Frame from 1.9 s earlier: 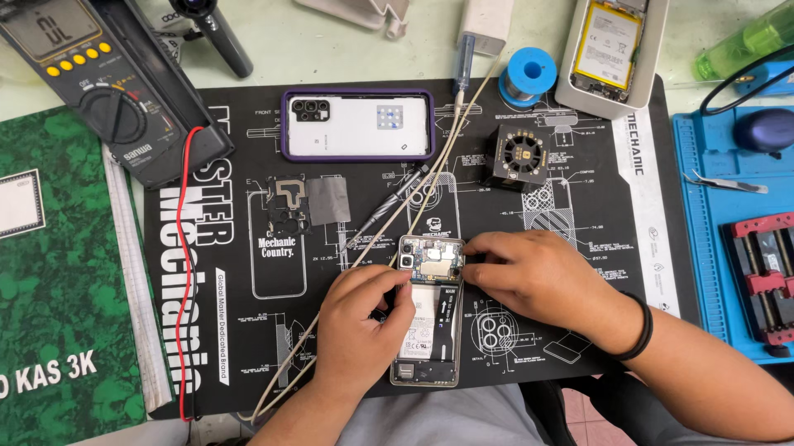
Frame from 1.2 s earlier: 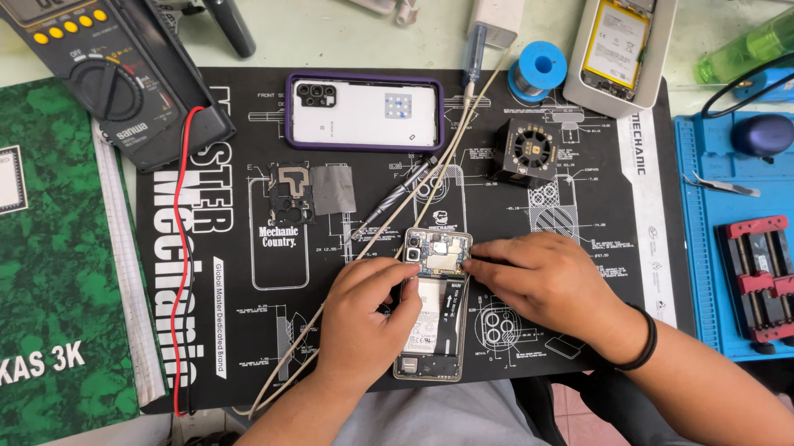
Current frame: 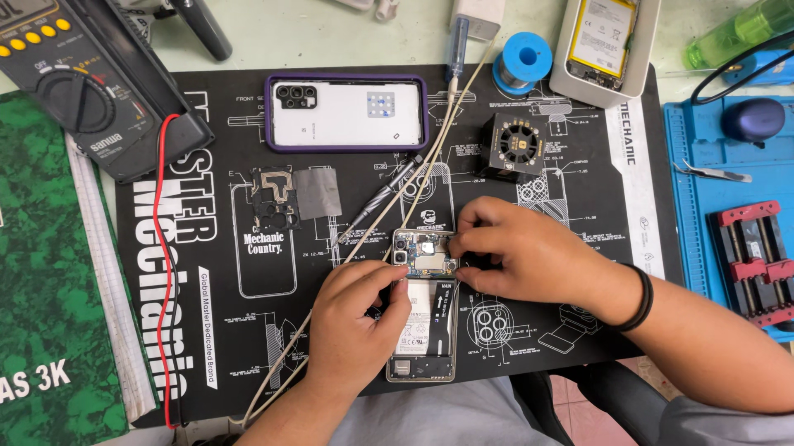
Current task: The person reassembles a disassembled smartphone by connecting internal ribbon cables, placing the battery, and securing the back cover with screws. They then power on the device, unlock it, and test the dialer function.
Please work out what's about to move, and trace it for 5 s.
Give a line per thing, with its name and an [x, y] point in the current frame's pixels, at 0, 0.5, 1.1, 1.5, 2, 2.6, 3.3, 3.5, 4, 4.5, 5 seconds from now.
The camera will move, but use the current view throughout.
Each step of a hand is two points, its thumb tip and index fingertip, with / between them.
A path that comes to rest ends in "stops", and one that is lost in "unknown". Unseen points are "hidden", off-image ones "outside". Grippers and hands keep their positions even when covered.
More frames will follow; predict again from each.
right hand: [462, 281]/[457, 257] [465, 282]/[468, 259] [453, 261]/[446, 234] [441, 260]/[440, 238] [444, 246]/[441, 242] [446, 247]/[442, 237] [449, 260]/[440, 240] [447, 258]/[441, 242] [440, 248]/[441, 232] [431, 245]/[442, 237] [418, 245]/[435, 234]

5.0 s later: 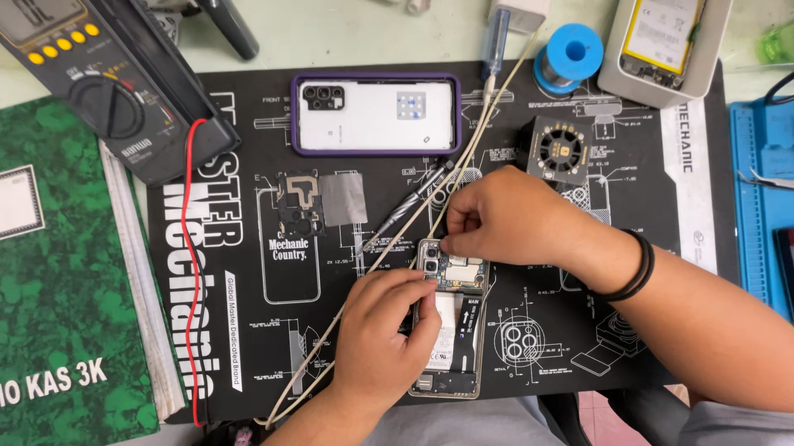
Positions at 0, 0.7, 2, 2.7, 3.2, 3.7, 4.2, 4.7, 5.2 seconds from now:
left hand: [431, 298]/[430, 283] [431, 298]/[427, 282] [435, 302]/[432, 279] [431, 300]/[427, 273] [430, 299]/[428, 274] [457, 364]/[419, 291] [438, 349]/[386, 282] [473, 366]/[466, 315] [468, 356]/[458, 314]
right hand: [444, 250]/[463, 238] [472, 261]/[477, 242] [533, 278]/[528, 259] [506, 307]/[468, 272] [506, 314]/[503, 272] [508, 338]/[513, 281] [494, 329]/[484, 300] [503, 346]/[491, 319] [505, 308]/[517, 293]

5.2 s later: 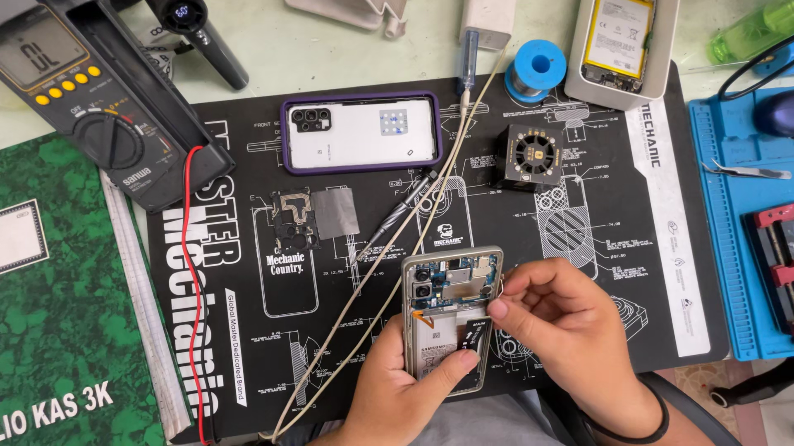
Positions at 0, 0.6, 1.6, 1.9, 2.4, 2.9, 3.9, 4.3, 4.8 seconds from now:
left hand: [467, 358]/[453, 318] [469, 362]/[457, 318] [467, 361]/[454, 325] [473, 362]/[460, 326] [472, 362]/[459, 328] [471, 361]/[460, 325] [475, 360]/[463, 325] [474, 360]/[463, 327] [478, 365]/[469, 329]
right hand: [498, 308]/[509, 293] [512, 306]/[517, 283] [501, 313]/[517, 279] [503, 308]/[514, 278] [510, 313]/[526, 303] [498, 309]/[513, 293] [503, 306]/[510, 293] [504, 302]/[522, 282] [504, 311]/[515, 293]

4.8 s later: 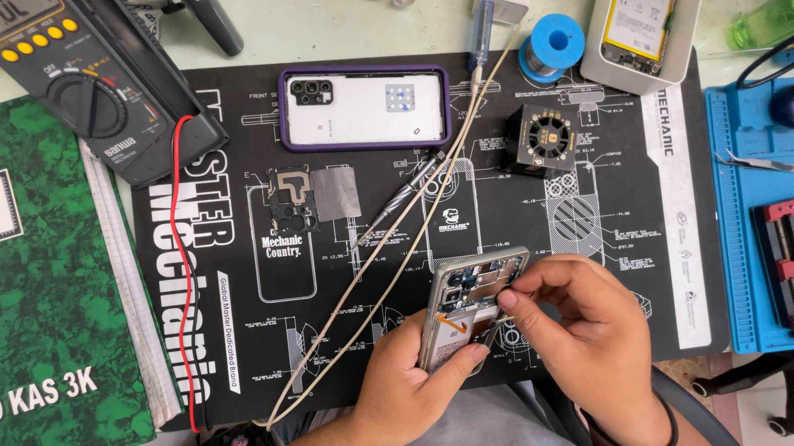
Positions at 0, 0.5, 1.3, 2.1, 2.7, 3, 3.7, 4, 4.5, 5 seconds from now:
opened smartphone with exposed circuit board and battery: [466, 317] [468, 318] [469, 324] [469, 326] [471, 326] [474, 328] [477, 331] stops
left hand: [478, 354]/[470, 317] [479, 355]/[473, 322] [480, 358]/[477, 328] [478, 360]/[475, 333] [479, 362]/[477, 334] [482, 365]/[480, 334] [483, 365]/[481, 334] stops
right hand: [507, 300]/[519, 282] [510, 299]/[520, 290] [516, 302]/[524, 268] [517, 302]/[517, 270] [521, 306]/[518, 284] [525, 307]/[519, 286] [528, 313]/[527, 292] [529, 316]/[526, 291] [529, 318]/[526, 294] [532, 318]/[531, 300]

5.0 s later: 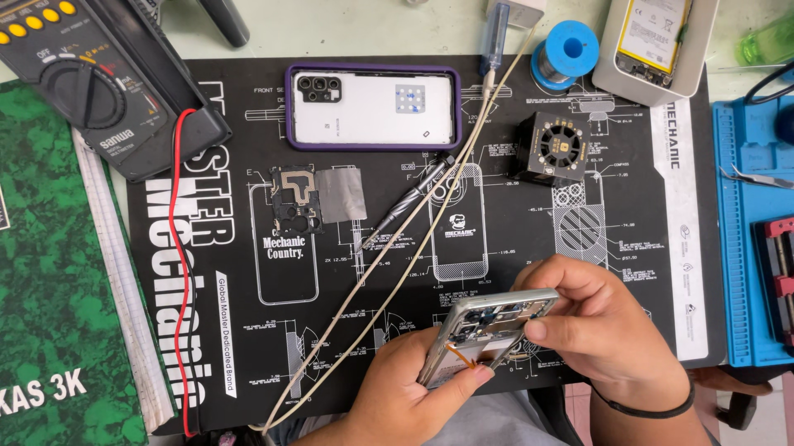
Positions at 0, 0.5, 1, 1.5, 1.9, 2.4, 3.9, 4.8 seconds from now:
opened smartphone with exposed circuit board and battery: [480, 339] [482, 341] [481, 337] [480, 336] [473, 329] [473, 324] [484, 333] [493, 335]
left hand: [483, 377]/[481, 346] [484, 376]/[482, 346] [483, 374]/[482, 343] [484, 375]/[483, 343] [480, 371]/[473, 326] [475, 366]/[472, 322] [479, 373]/[478, 339] [484, 376]/[474, 332]
right hand: [532, 326]/[532, 307] [533, 328]/[535, 305] [531, 322]/[534, 304] [530, 322]/[535, 302] [521, 310]/[523, 279] [516, 304]/[527, 291] [535, 310]/[535, 276] [540, 311]/[544, 281]

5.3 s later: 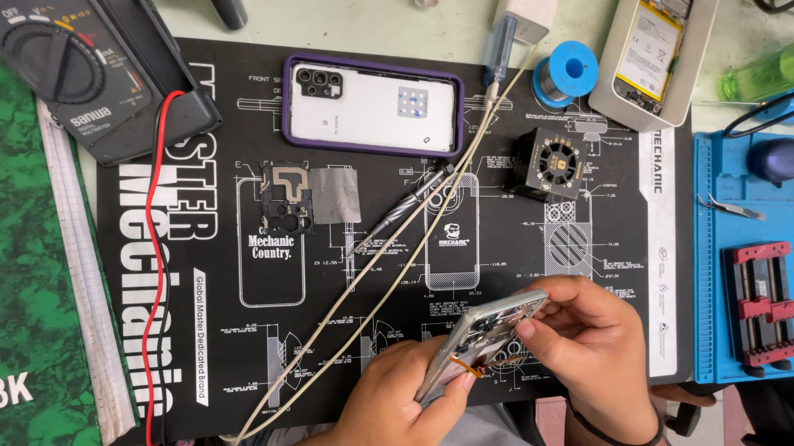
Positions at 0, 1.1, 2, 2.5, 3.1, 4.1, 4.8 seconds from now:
opened smartphone with exposed circuit board and battery: [475, 344] [469, 347] [465, 344] [442, 333] [420, 329] [441, 335] [447, 336]
left hand: [466, 385]/[460, 342] [460, 388]/[458, 353] [458, 386]/[459, 341] [448, 369]/[445, 324] [426, 364]/[421, 323] [440, 372]/[436, 343] [444, 374]/[445, 344]
right hand: [522, 324]/[527, 295] [516, 328]/[522, 296] [515, 325]/[516, 295] [500, 329]/[494, 291] [468, 327]/[471, 309] [494, 306]/[510, 294] [500, 305]/[512, 289]

